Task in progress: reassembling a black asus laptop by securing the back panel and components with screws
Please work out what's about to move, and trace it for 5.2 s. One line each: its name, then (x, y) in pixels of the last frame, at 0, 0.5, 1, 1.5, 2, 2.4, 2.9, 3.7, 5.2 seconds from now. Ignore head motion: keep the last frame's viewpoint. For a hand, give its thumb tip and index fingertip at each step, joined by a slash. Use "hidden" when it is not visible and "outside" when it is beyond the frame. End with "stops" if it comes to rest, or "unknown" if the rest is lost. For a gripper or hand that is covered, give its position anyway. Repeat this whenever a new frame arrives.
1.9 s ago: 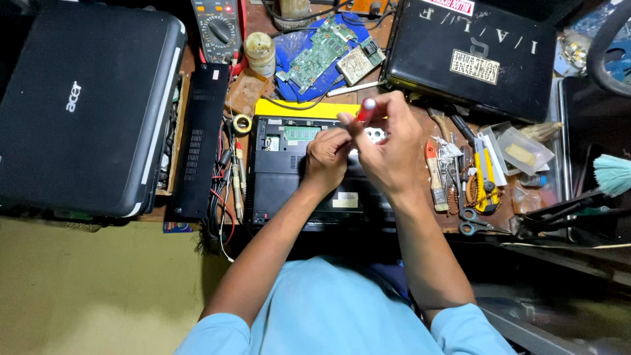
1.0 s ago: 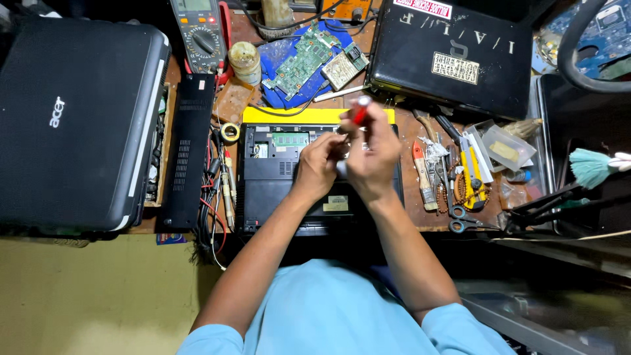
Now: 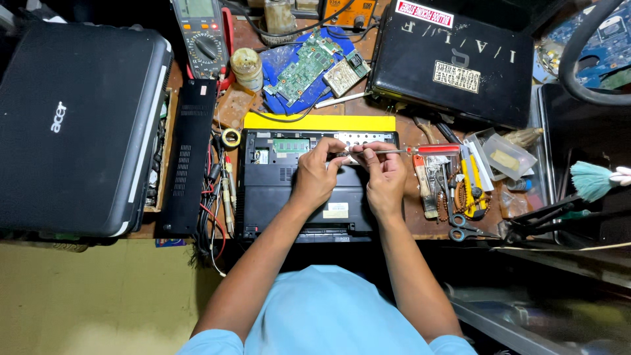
red-handled screwdriver: (412, 150) (414, 151) (411, 159) (423, 161) (426, 158) (437, 145) (444, 115) (431, 110) (424, 105)
left hand: (349, 158)/(344, 148) (346, 153)/(344, 152) (334, 146)/(334, 155) (335, 144)/(335, 153) (340, 148)/(339, 159) (350, 157)/(347, 164) (353, 159)/(350, 148) stops
right hand: (370, 149)/(368, 146) (372, 149)/(371, 145) (370, 151)/(367, 149) (382, 149)/(380, 148) (385, 149)/(384, 148) (389, 147)/(387, 148) (405, 122)/(406, 126) (392, 119)/(408, 129) (399, 116)/(395, 116)

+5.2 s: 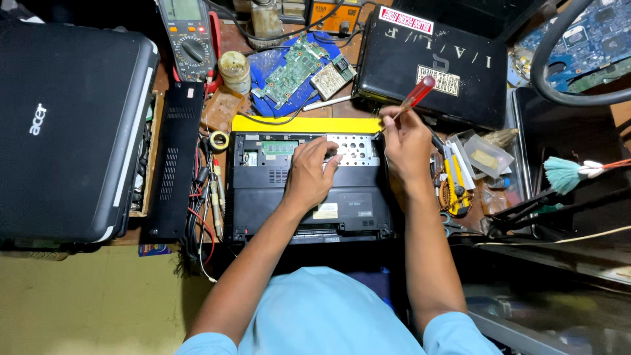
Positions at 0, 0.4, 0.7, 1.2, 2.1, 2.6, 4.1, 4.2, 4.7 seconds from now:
red-handled screwdriver: (407, 106) (405, 105) (404, 103) (408, 104) (406, 109) (401, 106) (391, 120) (390, 122) (373, 125)
black vented laptop back panel: (175, 161) (175, 161) (175, 161) (175, 161) (171, 143) (170, 136) (316, 140) (316, 144) (308, 146)
left hand: (341, 157)/(337, 149) (341, 157)/(336, 148) (341, 157)/(336, 147) (312, 146)/(314, 139) (191, 172)/(159, 165) (175, 171)/(159, 160) (303, 154)/(315, 139) (296, 157)/(312, 135) (300, 163)/(296, 136)
right hand: (384, 116)/(380, 116) (385, 117)/(382, 114) (376, 112)/(384, 120) (380, 111)/(388, 117) (369, 120)/(387, 128) (376, 117)/(383, 121) (381, 148)/(392, 139) (381, 149)/(393, 138) (373, 152)/(384, 137)

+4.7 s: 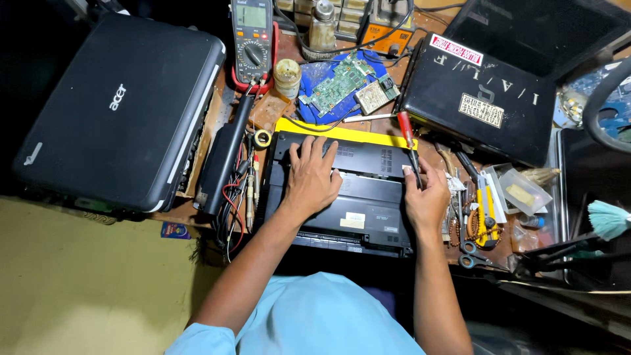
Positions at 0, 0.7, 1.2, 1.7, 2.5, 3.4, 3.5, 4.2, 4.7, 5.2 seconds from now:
red-handled screwdriver: (410, 145) (407, 147) (415, 142) (443, 168) (438, 175) (438, 178) (438, 177) (441, 177) (448, 180) (448, 179)
left hand: (335, 171)/(336, 145) (344, 164)/(337, 137) (343, 169)/(339, 142) (378, 177)/(381, 162) (372, 175)/(373, 171) (367, 171)/(372, 168) (366, 169)/(372, 168) (374, 174)/(373, 172) (361, 160)/(360, 169) (363, 162)/(363, 173)
right hand: (407, 171)/(419, 158) (401, 171)/(416, 159) (418, 169)/(418, 163) (410, 166)/(416, 162) (403, 172)/(411, 172) (402, 170)/(404, 172) (403, 169)/(403, 171) (408, 171)/(413, 173) (416, 171)/(420, 171) (417, 171)/(421, 172)

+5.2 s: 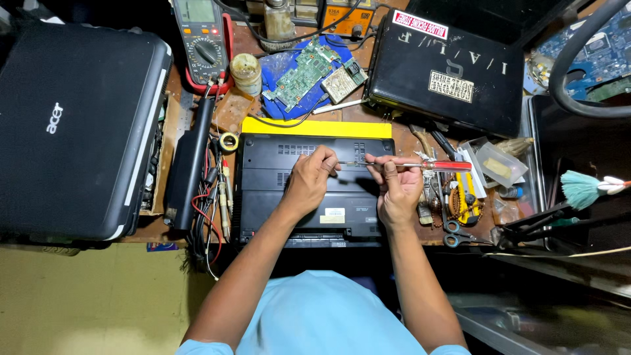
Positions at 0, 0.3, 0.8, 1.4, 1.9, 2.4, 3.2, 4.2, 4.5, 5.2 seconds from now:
red-handled screwdriver: (422, 165) (422, 165) (451, 158) (435, 148) (420, 136) (423, 142) (419, 151) (421, 146) (418, 145) (437, 139)
left hand: (334, 157)/(336, 168) (335, 158)/(335, 169) (349, 171)/(350, 154) (354, 180)/(353, 160) (353, 181)/(352, 160) (353, 180)/(352, 159) (352, 182)/(351, 161) (352, 181)/(350, 160) (352, 181)/(351, 160) (353, 176)/(350, 155)
right hand: (390, 159)/(394, 160) (390, 160)/(394, 161) (413, 152)/(407, 157) (411, 151)/(414, 152) (405, 146)/(400, 141) (400, 151)/(399, 150) (398, 153)/(395, 148) (395, 150)/(398, 155) (397, 153)/(396, 149) (404, 149)/(402, 145)

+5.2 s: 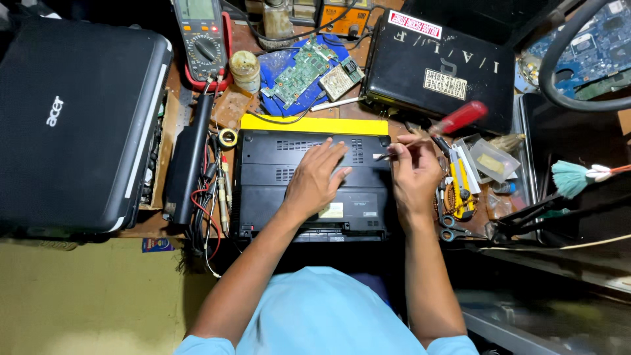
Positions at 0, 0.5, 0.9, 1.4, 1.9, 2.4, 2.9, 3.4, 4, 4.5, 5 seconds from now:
red-handled screwdriver: (432, 132) (408, 151) (407, 159) (410, 162) (410, 159) (384, 137) (271, 118) (251, 123) (229, 124) (218, 126) (221, 124)
left hand: (350, 170)/(348, 149) (346, 166)/(348, 162) (332, 155)/(330, 161) (334, 156)/(332, 159) (335, 158)/(332, 160) (279, 146)/(277, 132) (262, 155)/(237, 145) (260, 164)/(235, 143) (233, 152)/(241, 139) (247, 152)/(250, 142) (239, 144)/(255, 142)
right hand: (400, 143)/(399, 139) (368, 154)/(368, 153) (369, 154)/(369, 154) (378, 154)/(379, 155) (376, 154)/(377, 154) (338, 140)/(341, 139) (251, 139)/(254, 143) (242, 145)/(247, 147) (233, 138)/(232, 143) (213, 136)/(201, 112) (207, 137)/(201, 101)

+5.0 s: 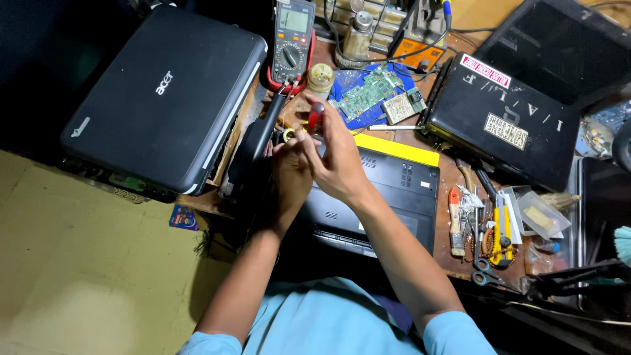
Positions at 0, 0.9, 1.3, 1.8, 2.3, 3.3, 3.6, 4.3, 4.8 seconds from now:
red-handled screwdriver: (314, 123) (367, 116) (318, 135) (385, 195) (391, 263) (388, 266) (390, 261) (396, 259) (390, 283)
long black laptop battery: (253, 146) (256, 140) (260, 135) (349, 224) (360, 258) (356, 257) (358, 252) (358, 244) (360, 243)
left hand: (307, 146)/(322, 146) (275, 149)/(246, 132) (270, 144)/(246, 127) (356, 220)/(361, 189) (361, 260)/(364, 247) (360, 267)/(367, 252) (363, 267)/(366, 252) (355, 256)/(353, 222) (352, 256)/(350, 220)
right hand: (299, 132)/(303, 100) (352, 125)/(337, 128) (317, 148)/(307, 154) (375, 211)/(388, 197) (390, 266)/(395, 258) (386, 271)/(391, 263) (391, 269)/(393, 258) (393, 262)/(398, 256) (392, 276)/(398, 268)

